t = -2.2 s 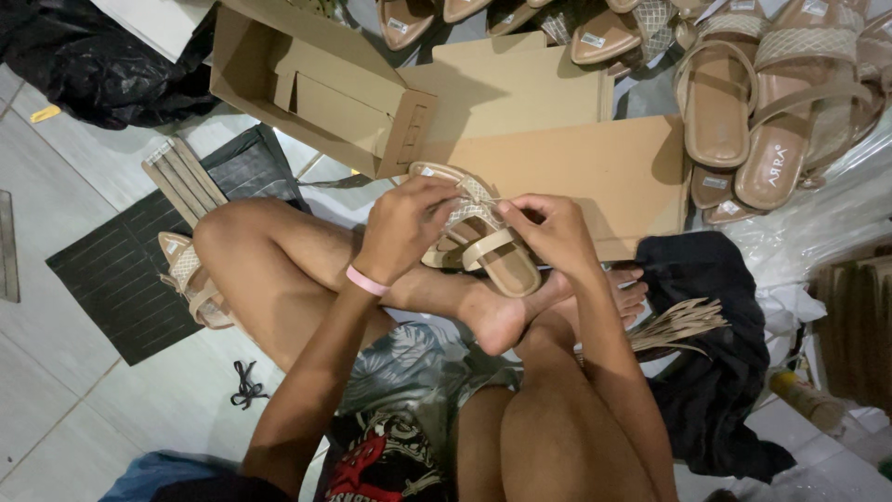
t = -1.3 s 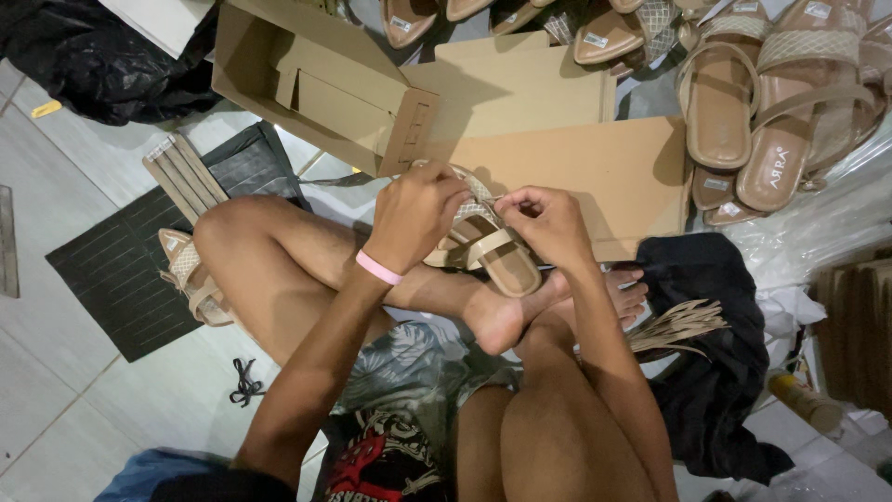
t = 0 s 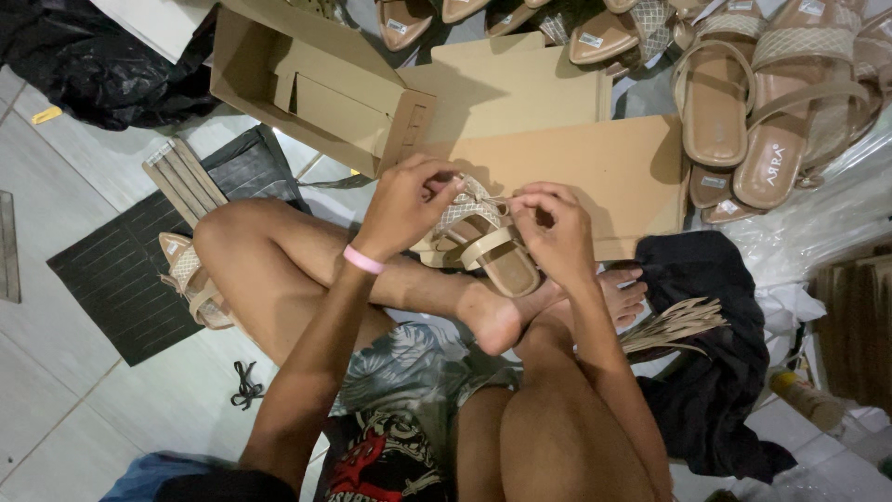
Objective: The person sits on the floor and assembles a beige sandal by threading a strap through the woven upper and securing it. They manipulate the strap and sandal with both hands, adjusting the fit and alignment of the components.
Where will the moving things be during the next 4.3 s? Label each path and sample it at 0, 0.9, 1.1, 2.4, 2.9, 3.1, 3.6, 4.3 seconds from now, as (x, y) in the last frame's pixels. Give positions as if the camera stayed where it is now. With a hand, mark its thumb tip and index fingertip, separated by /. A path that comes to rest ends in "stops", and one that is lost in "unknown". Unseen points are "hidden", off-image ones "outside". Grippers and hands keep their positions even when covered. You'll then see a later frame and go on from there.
left hand: (461, 186)/(456, 170) (472, 181)/(471, 167) (471, 187)/(470, 171) (489, 174)/(480, 175) (486, 173)/(483, 174) (492, 188)/(481, 183) (492, 184)/(482, 179) (476, 211)/(473, 184)
right hand: (516, 206)/(516, 201) (521, 220)/(526, 201) (518, 219)/(524, 200) (500, 217)/(513, 213) (496, 220)/(508, 216) (499, 220)/(509, 214) (500, 226)/(512, 222) (514, 221)/(510, 221)

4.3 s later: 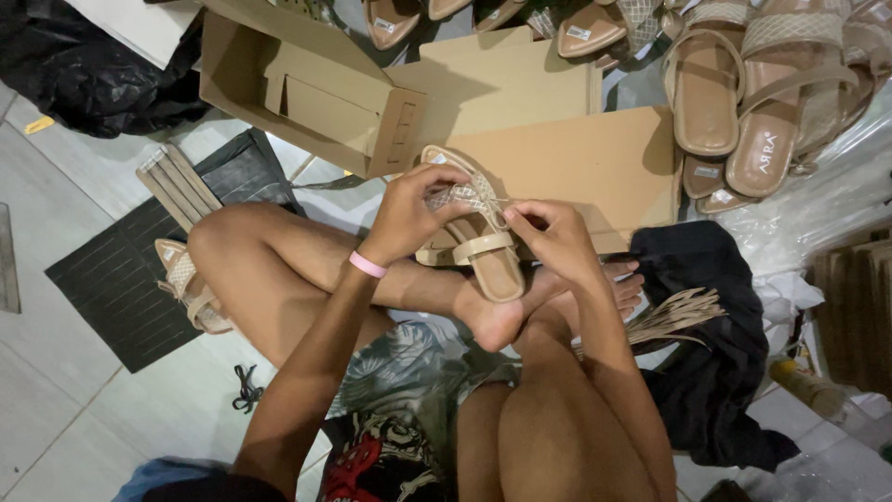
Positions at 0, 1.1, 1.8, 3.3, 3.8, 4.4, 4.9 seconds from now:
left hand: (469, 207)/(465, 180) (463, 189)/(468, 181) (473, 190)/(474, 183) (468, 181)/(470, 168) (463, 171)/(470, 166) (468, 193)/(472, 188) (475, 183)/(471, 178)
right hand: (509, 216)/(505, 216) (505, 210)/(511, 210) (494, 207)/(494, 207) (525, 202)/(513, 198) (518, 203)/(506, 205) (490, 188)/(498, 188) (489, 195)/(488, 195)

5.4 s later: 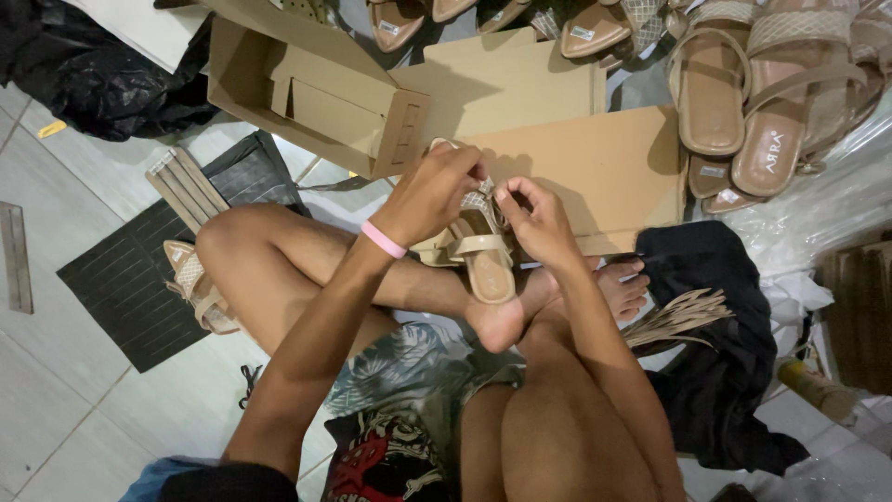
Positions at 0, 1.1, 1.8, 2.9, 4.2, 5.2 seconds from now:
left hand: (472, 183)/(474, 174) (459, 190)/(462, 178) (459, 193)/(460, 189) (461, 192)/(465, 183) (461, 185)/(452, 167) (504, 194)/(513, 144)
right hand: (498, 190)/(495, 196) (491, 204)/(487, 201) (487, 212)/(486, 205) (488, 204)/(490, 195) (484, 205)/(489, 188) (535, 206)/(526, 196)

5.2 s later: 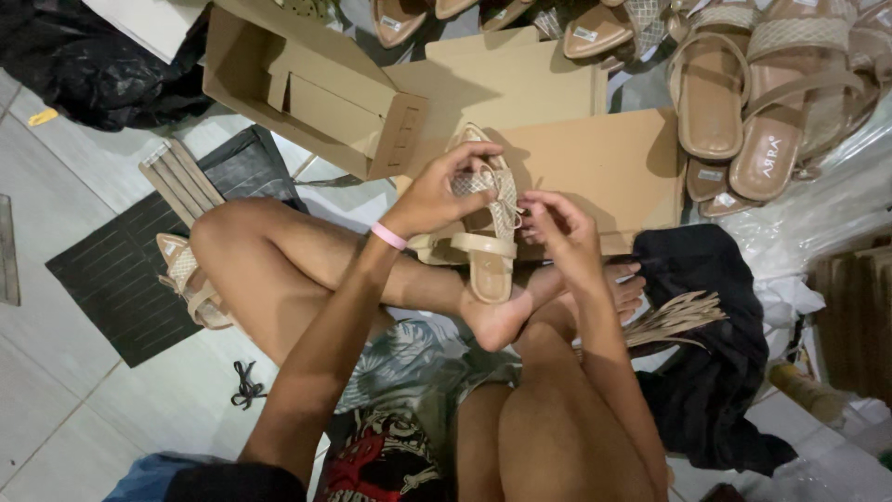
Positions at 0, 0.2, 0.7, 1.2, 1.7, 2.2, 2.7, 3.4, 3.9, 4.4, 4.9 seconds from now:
beige sandal with woven upper and thin lace: (485, 213) (483, 215) (484, 215) (484, 217) (485, 220) (478, 225) (472, 230) (478, 222) (496, 203) (493, 206) (489, 207)
left hand: (506, 193)/(516, 142) (498, 199)/(509, 144) (506, 205)/(512, 144) (500, 210)/(516, 160) (516, 187)/(511, 184) (518, 192)/(509, 193) (515, 191)/(506, 195) (497, 165)/(515, 162) (516, 148)/(527, 147) (491, 168)/(492, 165) (487, 153)/(483, 151)
right hand: (536, 206)/(526, 195) (522, 214)/(519, 201) (526, 210)/(519, 202) (521, 216)/(518, 214) (524, 215)/(522, 213) (519, 225)/(513, 227) (519, 227)/(512, 233) (507, 236)/(499, 233) (528, 193)/(527, 194) (516, 182)/(518, 184) (511, 185)/(515, 183)

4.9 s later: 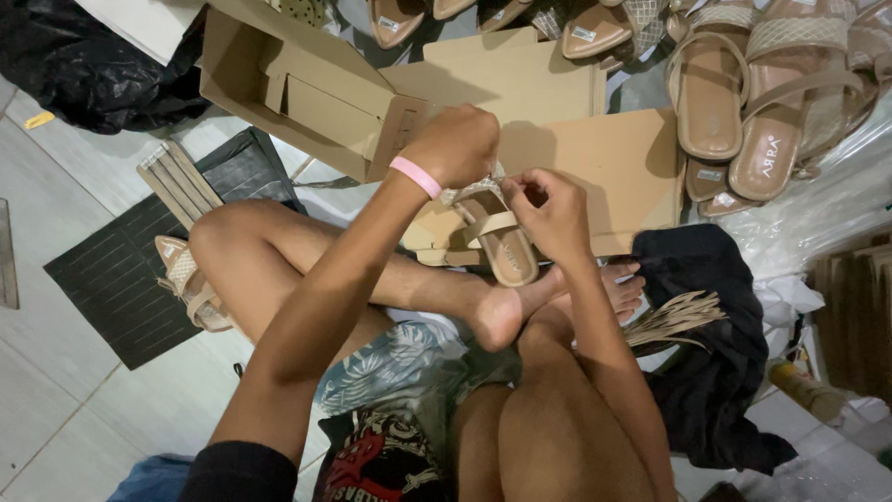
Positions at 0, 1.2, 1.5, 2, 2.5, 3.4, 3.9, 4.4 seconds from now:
left hand: (485, 153)/(481, 151) (493, 168)/(493, 162) (486, 163)/(489, 156) (473, 193)/(483, 151) (471, 191)/(484, 154) (484, 184)/(489, 148) stops
right hand: (509, 185)/(514, 183) (507, 188)/(510, 186) (518, 193)/(519, 177) (511, 205)/(515, 181) (512, 215)/(521, 206) (504, 217)/(521, 201) (516, 215)/(507, 216) (519, 215)/(513, 211)

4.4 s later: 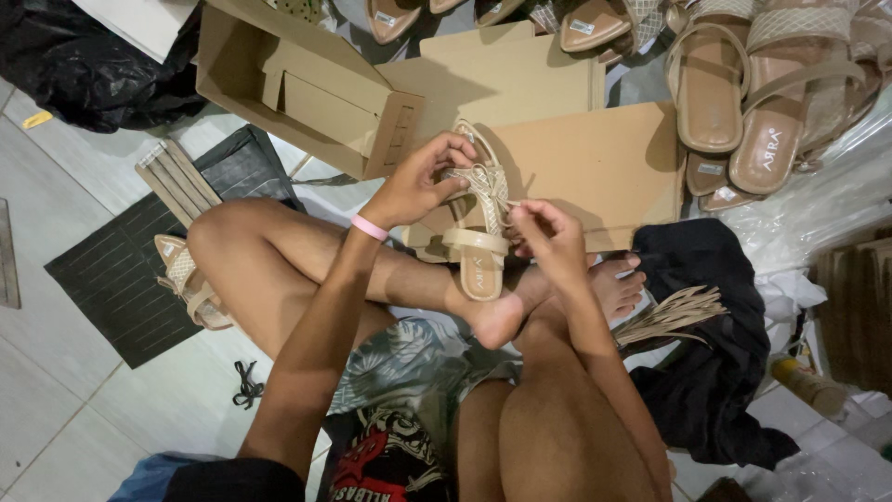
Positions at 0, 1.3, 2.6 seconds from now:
left hand: (483, 182)/(490, 145) (486, 173)/(491, 156) (487, 156)/(492, 143)
right hand: (519, 211)/(512, 206) (521, 205)/(523, 191) (522, 216)/(528, 209)

